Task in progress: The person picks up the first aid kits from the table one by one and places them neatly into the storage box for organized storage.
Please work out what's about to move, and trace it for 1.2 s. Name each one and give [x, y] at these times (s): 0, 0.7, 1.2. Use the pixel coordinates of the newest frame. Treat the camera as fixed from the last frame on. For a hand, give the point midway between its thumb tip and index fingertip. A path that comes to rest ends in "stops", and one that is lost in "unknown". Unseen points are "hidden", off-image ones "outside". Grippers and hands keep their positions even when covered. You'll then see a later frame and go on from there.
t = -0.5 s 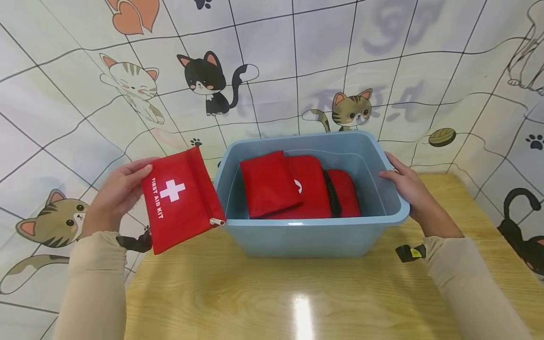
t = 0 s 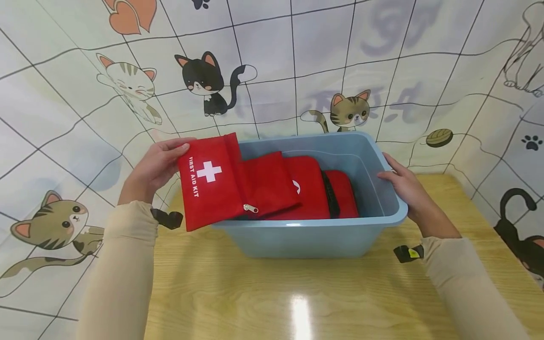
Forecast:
red first aid kit pouch with white cross: [214, 180] [258, 172] [284, 172]
left hand: [197, 141] [245, 129] [270, 130]

